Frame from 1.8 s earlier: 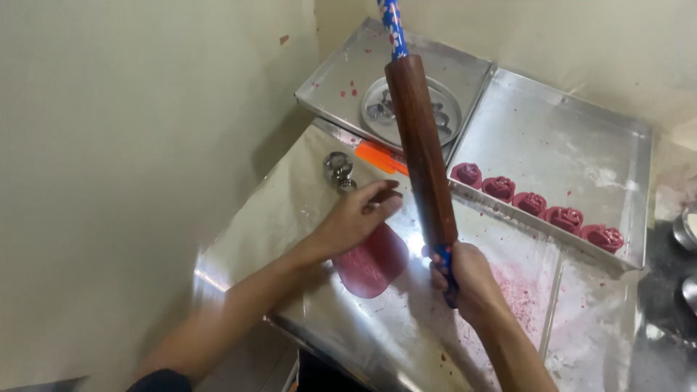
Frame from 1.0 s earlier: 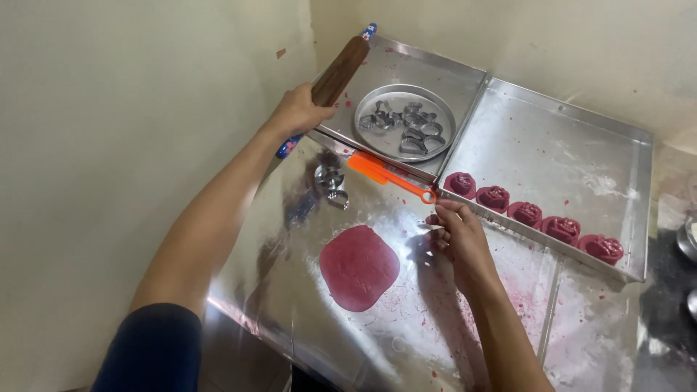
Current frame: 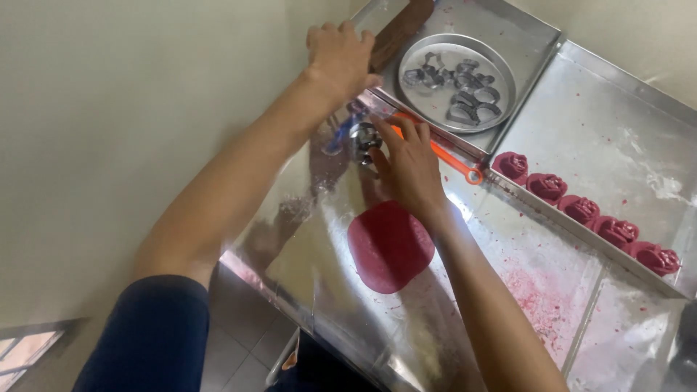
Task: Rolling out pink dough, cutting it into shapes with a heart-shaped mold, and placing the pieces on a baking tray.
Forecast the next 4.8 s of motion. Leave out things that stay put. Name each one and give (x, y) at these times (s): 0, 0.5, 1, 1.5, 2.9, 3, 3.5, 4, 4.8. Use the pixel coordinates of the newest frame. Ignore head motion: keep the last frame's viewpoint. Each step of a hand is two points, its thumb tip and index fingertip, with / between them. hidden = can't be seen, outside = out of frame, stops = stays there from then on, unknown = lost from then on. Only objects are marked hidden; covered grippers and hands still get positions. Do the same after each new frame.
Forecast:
wooden rolling pin with blue floral handles: (390, 39) (342, 104) stops
round metal cutter with handle: (366, 139) (387, 204) (380, 270) (385, 270) (389, 273) (389, 272) (388, 273) (387, 270) (377, 237)
left hand: (385, 83)/(363, 35) (363, 198)/(369, 184) (377, 272)/(380, 255) (374, 270)/(377, 258) (376, 262)/(369, 267) (378, 263)/(371, 267) (376, 266)/(373, 273) (375, 268)/(373, 274) (369, 238)/(368, 241)
right hand: (373, 151)/(373, 117) (401, 196)/(408, 194) (392, 266)/(397, 258) (424, 240)/(434, 234) (389, 284)/(402, 284) (390, 285)/(404, 286) (387, 285)/(401, 277) (449, 246)/(443, 235) (464, 232)/(461, 227)

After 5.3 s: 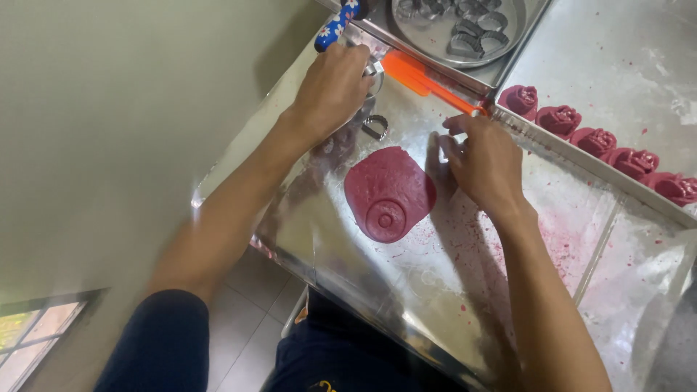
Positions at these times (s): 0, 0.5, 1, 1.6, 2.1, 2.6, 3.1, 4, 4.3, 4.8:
round metal cutter with handle: (370, 76) (382, 68) (368, 72) stops
small fluted petal-shaped metal cutter: (375, 126) (377, 129) (421, 202) stops
orange plastic spatula: (428, 84) (428, 84) (428, 84) (428, 84) (426, 84) (486, 146) (462, 229) (519, 212) (553, 193) (544, 195)
left hand: (367, 78)/(358, 78) (384, 75)/(374, 56) (410, 206)/(426, 192) (395, 205)/(426, 190) (409, 140)/(423, 139) (439, 113)/(448, 115) (510, 163)/(515, 150) (475, 154)/(467, 149) (420, 225)/(422, 220) (400, 226)/(425, 217)
right hand: (442, 136)/(447, 131) (373, 137)/(387, 128) (464, 210)/(458, 219) (453, 209)/(436, 202) (450, 108)/(456, 110) (515, 184)/(515, 170) (482, 215)/(498, 252) (532, 202)/(556, 254) (572, 192)/(597, 245) (566, 195)/(584, 245)

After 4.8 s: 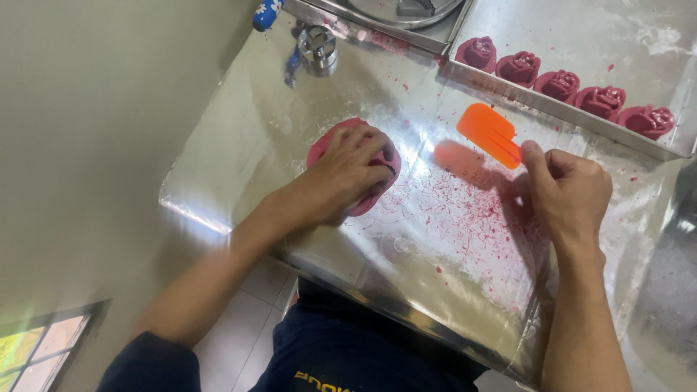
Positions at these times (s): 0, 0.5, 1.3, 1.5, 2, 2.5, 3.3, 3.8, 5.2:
small fluted petal-shaped metal cutter: (384, 174) (383, 143) (381, 153) (380, 151) hidden hidden (382, 150) (318, 166) (324, 171)
orange plastic spatula: (505, 147) (503, 147) (491, 149) (462, 155) (410, 169) (416, 171) (500, 133) (483, 138) (414, 149)
left hand: (368, 198)/(389, 186) (383, 158)/(384, 155) (367, 160)/(397, 150) (373, 151)/(403, 127) (441, 108)/(456, 85) (414, 84)/(405, 75) (378, 162)/(378, 158) (316, 181)/(321, 161) (317, 125)/(327, 121)
right hand: (531, 144)/(554, 193) (530, 146)/(533, 189) (518, 149)/(517, 189) (487, 154)/(496, 195) (428, 160)/(455, 199) (441, 166)/(469, 199) (528, 136)/(520, 171) (514, 139)/(513, 180) (442, 142)/(467, 168)

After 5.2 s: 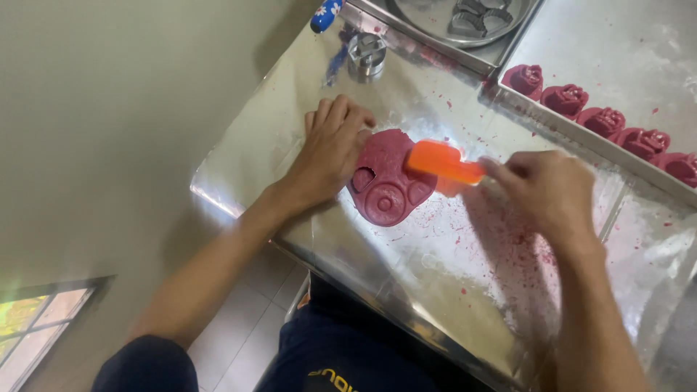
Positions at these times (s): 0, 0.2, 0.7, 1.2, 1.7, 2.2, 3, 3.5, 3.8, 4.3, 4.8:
small fluted petal-shaped metal cutter: (363, 179) (363, 177) (363, 175) (362, 165) (395, 168) (394, 170) (394, 171) (395, 171) (393, 171) (381, 144) (362, 154)
orange plastic spatula: (458, 169) (583, 122) (569, 136) (566, 137) (553, 142) (515, 154) (423, 189) (534, 148) (526, 150) (525, 150) (472, 153)
left hand: (363, 132)/(372, 129) (361, 192)/(357, 180) (356, 187)/(357, 184) (356, 172)/(356, 175) (388, 179)/(406, 151) (394, 156)/(406, 126) (473, 143)/(469, 106) (389, 184)/(386, 173) (388, 180)/(387, 174) (375, 156)/(372, 158) (355, 166)/(365, 141)
right hand: (481, 164)/(503, 193) (606, 123)/(597, 170) (592, 140)/(576, 175) (590, 143)/(574, 182) (578, 147)/(565, 185) (539, 153)/(547, 201) (437, 178)/(476, 215) (564, 151)/(587, 200) (553, 153)/(575, 200) (550, 153)/(573, 202) (500, 151)/(532, 194)

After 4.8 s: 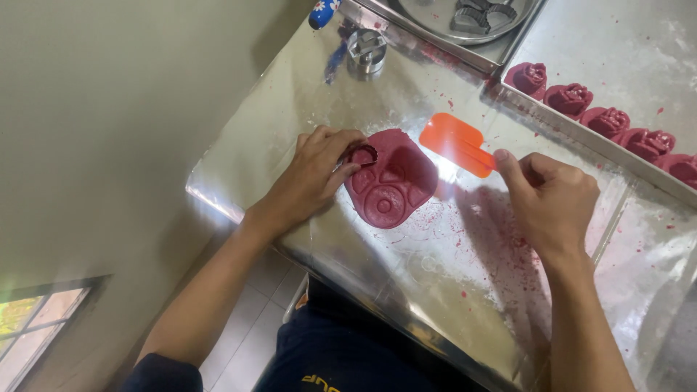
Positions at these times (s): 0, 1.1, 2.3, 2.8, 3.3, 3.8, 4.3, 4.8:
small fluted petal-shaped metal cutter: (363, 156) hidden (365, 153) (386, 134) stops
orange plastic spatula: (475, 155) (391, 164) (518, 132) (513, 134) (476, 138) (418, 154) (421, 150) (508, 129)
left hand: (355, 168)/(365, 142) (411, 115)/(409, 90) (351, 160)/(355, 161) (377, 142)/(379, 142) (389, 145)/(385, 139) (421, 97)/(443, 95) (431, 84)/(428, 77) (390, 144)/(382, 139)
right hand: (504, 154)/(536, 197) (404, 146)/(443, 182) (542, 132)/(550, 180) (539, 135)/(561, 184) (501, 141)/(508, 168) (434, 141)/(468, 176) (438, 140)/(471, 168) (532, 128)/(559, 176)

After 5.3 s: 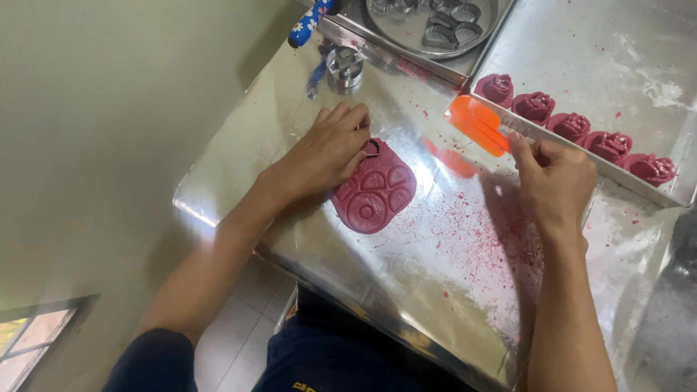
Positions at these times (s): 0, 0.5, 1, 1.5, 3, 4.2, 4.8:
small fluted petal-shaped metal cutter: (369, 148) (383, 148) (381, 159) (382, 159) (385, 158) (386, 154) (383, 150)
orange plastic spatula: (491, 134) (492, 135) (484, 141) (480, 143) (472, 150) (479, 166) (475, 170)
left hand: (366, 150)/(358, 152) (377, 157)/(373, 154) (382, 168)/(381, 153) (369, 170)/(393, 143) (375, 175)/(395, 143) (381, 173)/(387, 144) (355, 161)/(383, 136)
right hand: (513, 133)/(536, 180) (512, 134)/(537, 181) (506, 141)/(524, 181) (505, 143)/(532, 185) (498, 147)/(510, 186) (504, 160)/(509, 195) (500, 165)/(503, 196)

